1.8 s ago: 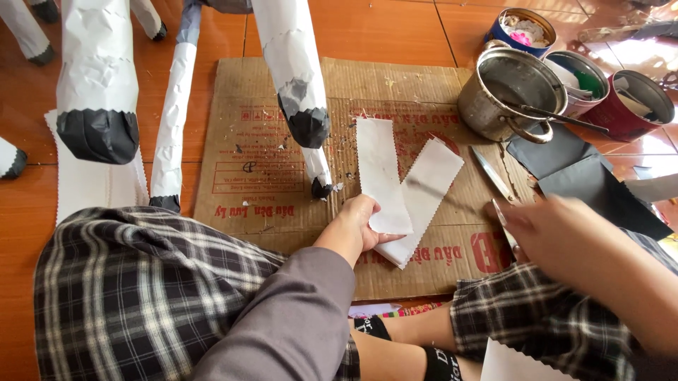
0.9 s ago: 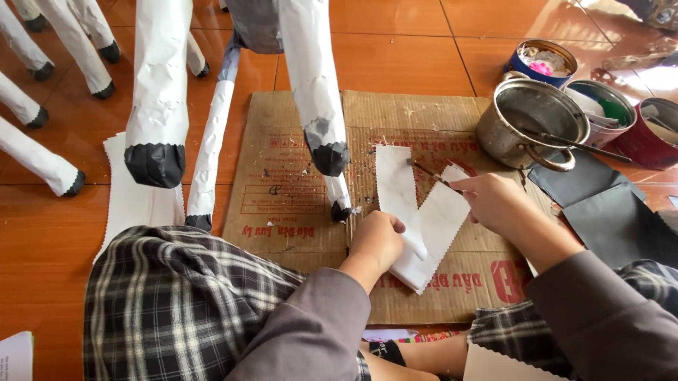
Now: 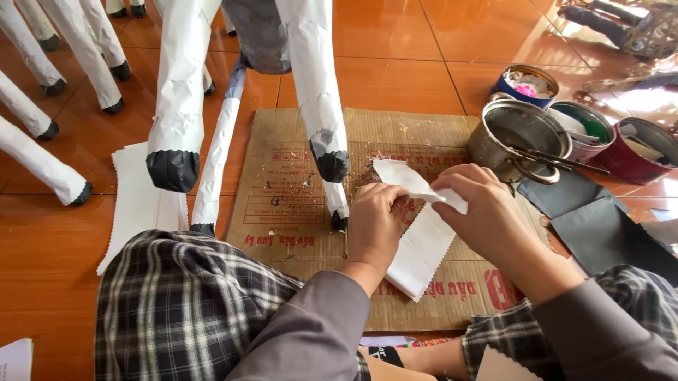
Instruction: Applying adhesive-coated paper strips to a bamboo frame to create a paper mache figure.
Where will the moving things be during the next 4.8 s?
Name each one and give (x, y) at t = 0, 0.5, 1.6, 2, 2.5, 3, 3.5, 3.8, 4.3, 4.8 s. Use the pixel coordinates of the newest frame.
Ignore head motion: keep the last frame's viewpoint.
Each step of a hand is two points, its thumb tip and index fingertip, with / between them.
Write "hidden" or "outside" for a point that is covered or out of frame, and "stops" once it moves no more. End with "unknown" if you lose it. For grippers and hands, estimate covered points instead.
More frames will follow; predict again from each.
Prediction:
paper mache animal figure on bamboo frame: (260, 51) (260, 51) (274, 50) (248, 27) (248, 27) (248, 27) (248, 27) (247, 31) (243, 31) (249, 34)
white serrated paper strip: (410, 183) (404, 193) hidden hidden outside outside outside outside outside outside
left hand: (411, 202)/(408, 197) (413, 204)/(412, 203) (378, 267)/(357, 212) (402, 85)/outside outside outside outside outside/(220, 8) outside/(215, 2) outside/(210, 11)
right hand: (440, 208)/(434, 189) (426, 204)/(427, 196) unknown

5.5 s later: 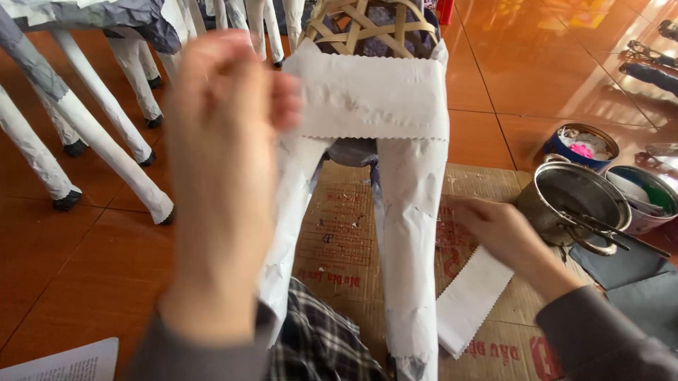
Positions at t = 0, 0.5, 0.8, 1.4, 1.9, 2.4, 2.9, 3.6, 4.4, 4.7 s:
thin glue brush: (593, 231) (584, 228) (580, 234) (549, 277) (506, 304) (511, 326) (543, 290) (534, 259) (560, 273) (586, 232)
left hand: (262, 63)/(273, 49) (474, 363)/(477, 333) (466, 359)/(445, 312) (479, 350)/(453, 320) (430, 311)/(431, 290) (439, 347)/(443, 328) (438, 363)/(434, 321) (439, 363)/(435, 323) (439, 365)/(434, 322) (452, 329)/(452, 330)
right hand: (461, 208)/(452, 198) (601, 245)/(587, 237) (583, 246)/(569, 249) (580, 287)/(566, 289) (550, 310)/(540, 305) (549, 326)/(545, 326) (586, 304)/(578, 311) (569, 279)/(556, 288) (595, 289)/(586, 307) (597, 243)/(581, 245)

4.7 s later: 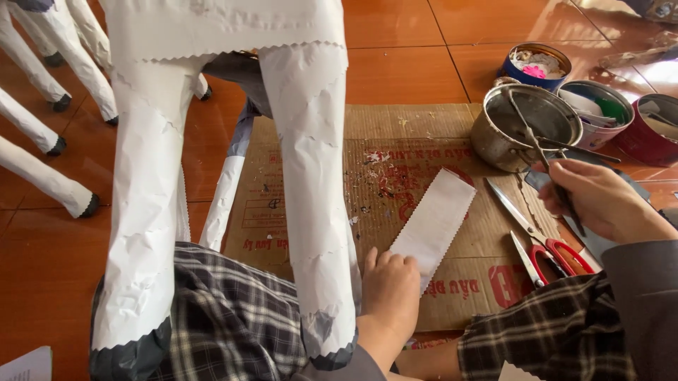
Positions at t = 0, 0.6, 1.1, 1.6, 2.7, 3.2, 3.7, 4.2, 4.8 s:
paper mache animal figure on bamboo frame: (233, 69) (233, 69) (233, 69) (233, 69) (233, 69) (219, 55) (224, 61) (241, 72) (241, 72)
thin glue brush: (542, 157) (546, 147) (546, 147) (546, 147) (546, 147) (546, 147) (546, 147) (540, 147) (532, 148)
white serrated paper strip: (434, 224) (450, 204) (520, 155) outside outside outside outside outside outside
left hand: (408, 280)/(409, 281) (429, 235)/(437, 228) (503, 149)/(517, 132) outside outside outside outside/(156, 16) outside (468, 304)/(456, 270)
right hand: (553, 166)/(538, 171) (495, 222)/(472, 177) (511, 184)/(495, 171) outside outside outside outside (486, 130)/(488, 134) (546, 174)/(541, 161)

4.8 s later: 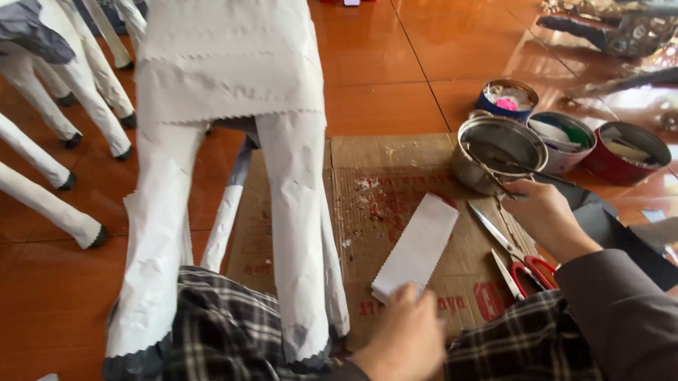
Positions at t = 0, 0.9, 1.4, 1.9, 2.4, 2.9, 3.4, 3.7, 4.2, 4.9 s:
thin glue brush: (496, 180) (466, 226) (454, 271) (467, 284) (463, 217) (469, 219) (493, 221) (512, 186) (511, 180) (511, 180)
white serrated paper strip: (418, 249) (418, 249) (418, 249) (418, 249) (418, 249) (418, 249) (418, 249) (410, 229) (410, 223) (436, 188)
left hand: (438, 326)/(430, 295) (420, 321)/(405, 294) (376, 290)/(381, 266) (385, 324)/(390, 290) (387, 325)/(389, 290) (387, 323)/(388, 289) (392, 307)/(393, 299) (397, 280)/(397, 274) (391, 257)/(395, 254) (400, 176)/(402, 155)
right hand: (508, 204)/(504, 192) (493, 234)/(480, 234) (495, 270)/(486, 268) (502, 280)/(495, 280) (490, 229)/(485, 230) (489, 232)/(481, 239) (485, 221)/(478, 218) (514, 181)/(497, 186) (477, 209)/(465, 200) (459, 227)/(441, 207)

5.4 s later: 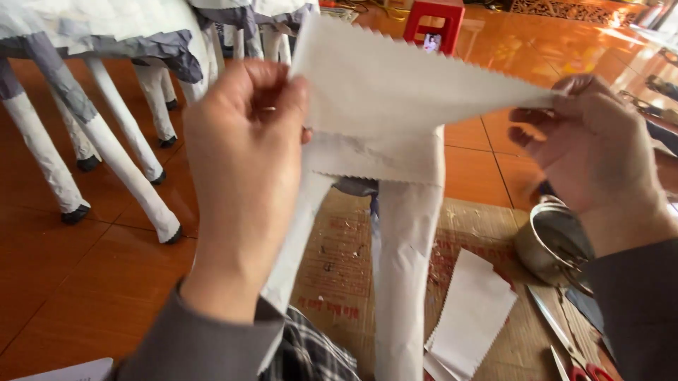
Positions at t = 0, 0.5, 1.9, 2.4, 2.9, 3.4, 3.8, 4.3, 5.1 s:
white serrated paper strip: (408, 90) (395, 56) (373, 87) (361, 85) (368, 81) (373, 88) (372, 85) (375, 85) (393, 165)
left hand: (307, 92)/(313, 91) (274, 44)/outside (305, 99)/(318, 89) (282, 96)/(283, 69) (282, 92)/(284, 66) (308, 107)/(321, 97) (307, 106)/(321, 99) (320, 132)/(322, 95) (251, 210)/(282, 204)
right hand: (561, 107)/(565, 93) (510, 50)/(506, 36) (437, 109)/(435, 93) (435, 104)/(428, 92) (456, 93)/(448, 82) (430, 109)/(425, 98) (427, 112)/(421, 107) (448, 121)/(440, 113) (442, 227)/(384, 243)

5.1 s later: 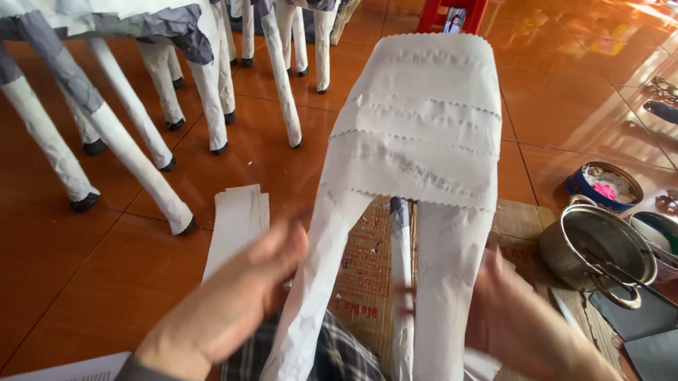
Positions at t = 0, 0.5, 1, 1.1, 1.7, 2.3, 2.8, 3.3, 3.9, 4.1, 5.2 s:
paper mache animal figure on bamboo frame: (403, 190) (423, 156) (425, 140) (428, 151) (427, 151) (419, 164) (446, 197) stops
thin glue brush: (609, 275) (609, 275) (609, 275) (609, 275) (609, 275) (609, 275) (609, 275) (625, 260) (604, 284) (614, 283) (531, 370)
left hand: (297, 232)/(315, 210) (355, 278)/(353, 240) (375, 232)/(353, 212) (375, 232)/(354, 212) (374, 232)/(352, 212) (347, 250)/(330, 225) (413, 329)/(398, 317) (433, 345)/(427, 325) (468, 366)/(480, 350) outside/(471, 347) (448, 376)/(474, 354)
right hand: (500, 243)/(424, 252) (474, 321)/(434, 250) (417, 254)/(429, 223) (418, 252)/(432, 220) (411, 244)/(416, 226) (408, 255)/(442, 225) (449, 260)/(480, 236) (671, 283)/(670, 276) (619, 307)/(604, 301) (630, 302)/(612, 305) outside/(569, 374)

